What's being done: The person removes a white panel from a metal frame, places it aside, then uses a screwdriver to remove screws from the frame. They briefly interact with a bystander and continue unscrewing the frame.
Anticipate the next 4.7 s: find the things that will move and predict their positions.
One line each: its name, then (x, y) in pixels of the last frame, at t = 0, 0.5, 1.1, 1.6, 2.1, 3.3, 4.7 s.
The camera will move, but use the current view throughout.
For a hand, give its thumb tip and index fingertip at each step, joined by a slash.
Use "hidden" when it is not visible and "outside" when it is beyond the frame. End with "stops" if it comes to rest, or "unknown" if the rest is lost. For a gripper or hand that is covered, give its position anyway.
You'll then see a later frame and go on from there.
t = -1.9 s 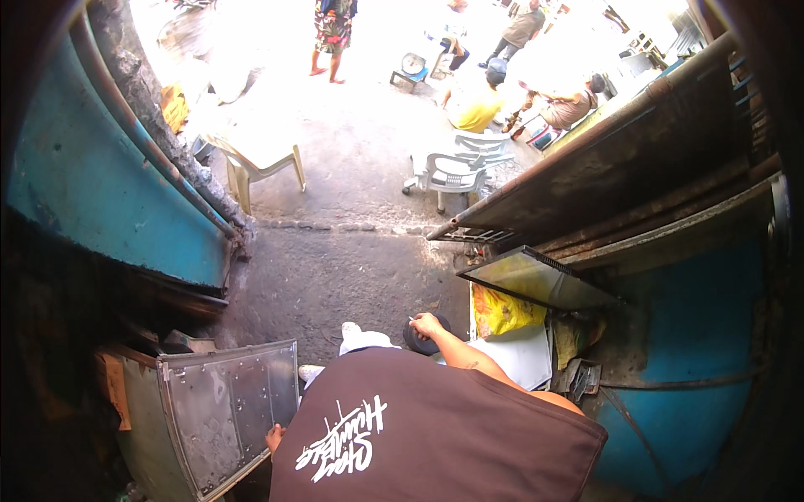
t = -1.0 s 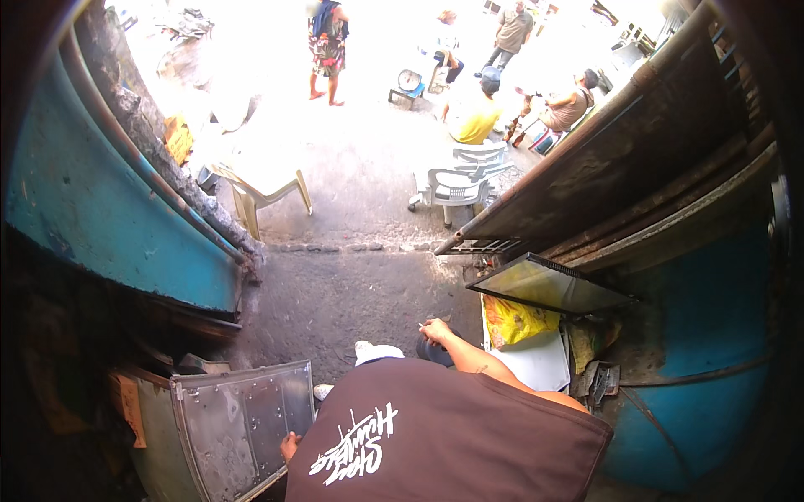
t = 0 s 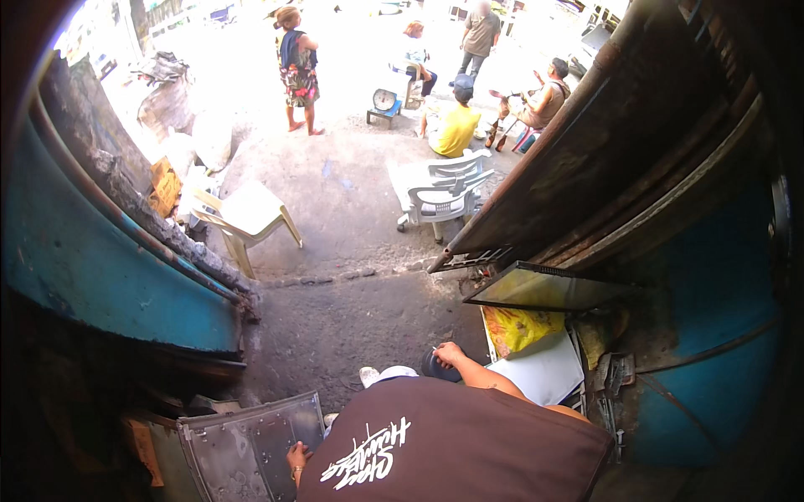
cigarette: (435, 349) (424, 340) (418, 338) (420, 337) (397, 327) hidden hidden
left hand: (300, 442)/(300, 444) (303, 446)/(303, 446) (315, 441)/(318, 442) (306, 454)/(311, 455) (312, 441)/(312, 441) (176, 455)/(171, 453) (335, 315)/(335, 308)
right hand: (433, 353)/(434, 353) (423, 344)/(424, 344) (417, 342)/(418, 341) (419, 343)/(421, 342) (398, 333)/(398, 331) (453, 397)/(457, 394) (428, 342)/(430, 345)

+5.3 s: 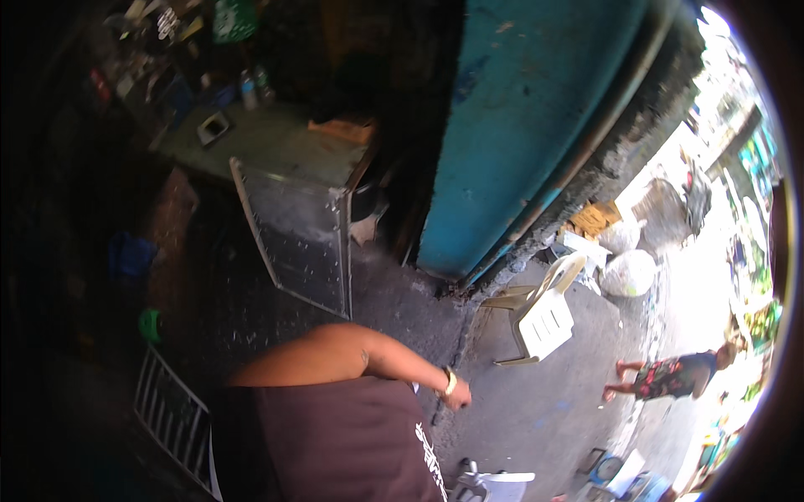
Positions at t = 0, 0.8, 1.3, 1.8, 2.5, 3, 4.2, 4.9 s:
black zippered shoulder bag: hidden hidden hidden (190, 56) (216, 55) (199, 48) (209, 48) (213, 51)
left hand: (454, 406)/(461, 407) (227, 338)/(227, 334) (172, 223)/(174, 220) (174, 121)/(176, 120) (207, 67)/(209, 67) (195, 74)/(197, 70) (211, 50)/(212, 47) (218, 74)/(221, 71)
right hand: (458, 435)/(455, 434) (377, 328)/(379, 330) (251, 256)/(255, 256) (223, 171)/(227, 171) (217, 134)/(220, 135) (202, 66)/(203, 71) (218, 64)/(219, 58) (219, 57)/(220, 51)

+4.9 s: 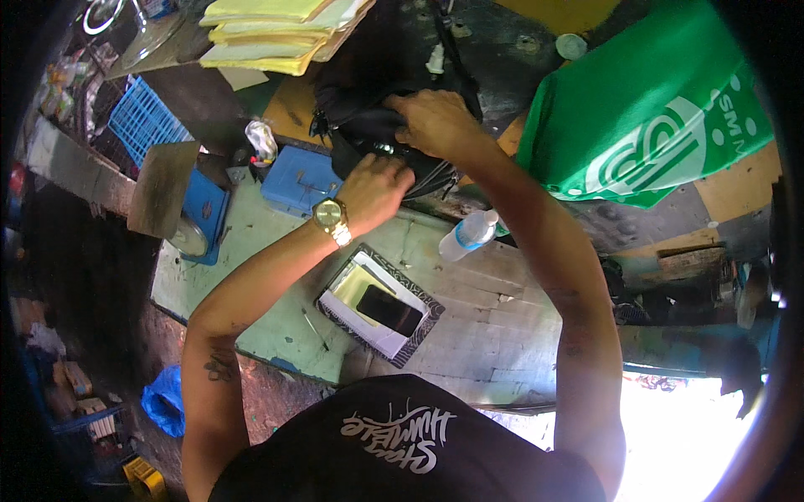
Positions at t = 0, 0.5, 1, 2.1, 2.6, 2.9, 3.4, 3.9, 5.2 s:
green-dial metal wristwatch: (384, 148) (373, 144) (383, 159) (379, 315) (435, 234) (423, 163) hidden hidden (595, 467)
black zippered shoulder bag: (392, 115) (387, 108) (396, 110) (393, 110) (394, 121) (380, 106) (412, 129) (431, 104) hidden
left hand: (394, 188)/(395, 175) (384, 160)/(381, 165) (352, 179)/(360, 160) (381, 284)/(387, 285) (440, 231)/(432, 221) (422, 157)/(410, 146) (430, 189)/(426, 184) (340, 110)/(327, 100) (595, 465)/(594, 459)
right hand: (403, 136)/(390, 104) (398, 137)/(384, 106) (404, 149)/(395, 118) (421, 141)/(416, 134) (523, 169)/(509, 142) (453, 247)/(446, 236) (438, 183)/(447, 161) (459, 163)/(477, 148) outside

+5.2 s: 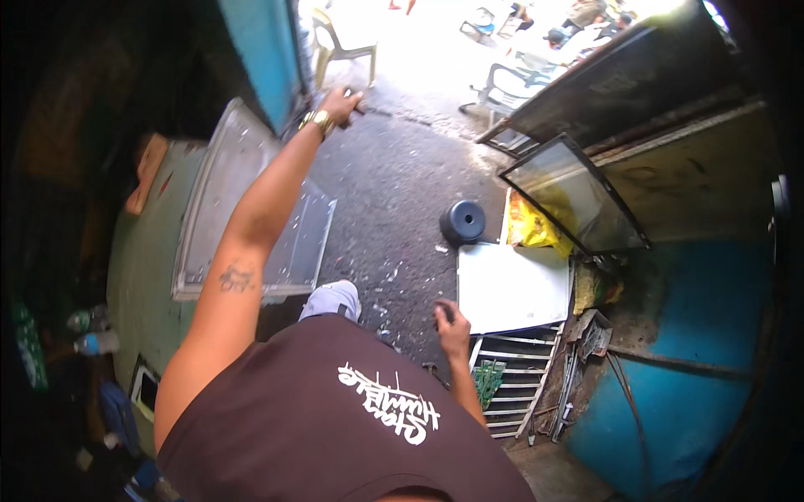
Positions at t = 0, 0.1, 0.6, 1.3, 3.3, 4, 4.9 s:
green-dial metal wristwatch: (353, 100) (358, 137) (376, 177) (384, 90) (390, 14) (408, 15) (409, 12)
left hand: (364, 94)/(357, 96) (378, 125)/(373, 134) (392, 147)/(391, 152) (400, 57)/(401, 62) outside outside outside
right hand: (438, 310)/(438, 303) (442, 299)/(441, 294) (482, 188)/(482, 186) (477, 59)/(474, 60) outside outside outside

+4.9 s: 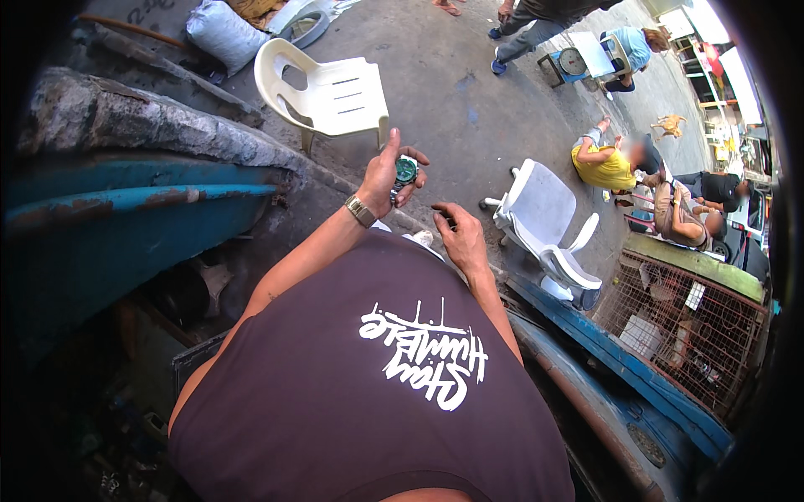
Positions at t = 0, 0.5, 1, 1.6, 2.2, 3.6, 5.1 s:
green-dial metal wristwatch: (404, 171) (403, 168) (405, 148) (405, 95) (401, 111) (488, 80) (488, 80)
left hand: (392, 129)/(423, 164) (392, 128)/(423, 158) (405, 135)/(416, 125) (422, 91)/(423, 76) (407, 110)/(417, 93) (360, 219)/(351, 216) (445, 179)/(437, 186)
right hand: (438, 216)/(437, 206) (438, 214)/(438, 203) (442, 212)/(441, 201) (459, 223)/(460, 214) (455, 227)/(455, 218) (547, 236)/(547, 232) (558, 177)/(555, 179)

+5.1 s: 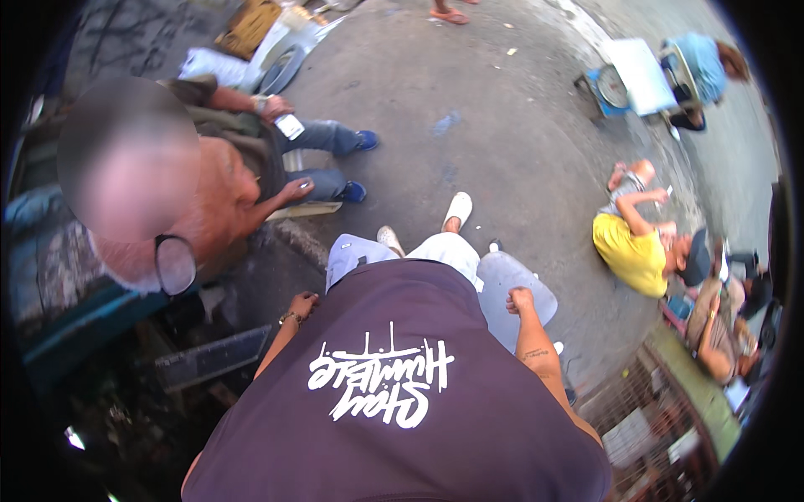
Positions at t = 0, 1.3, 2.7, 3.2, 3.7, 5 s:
left hand: (314, 296)/(313, 298) (249, 353)/(256, 346) outside/(239, 499) (292, 335)/(282, 326) (387, 380)/(384, 376) (362, 364)/(365, 362)
right hand: (511, 289)/(509, 289) (457, 223)/(459, 221) (443, 236)/(444, 234) (292, 193)/(290, 170) (446, 220)/(448, 224) (416, 216)/(417, 213)

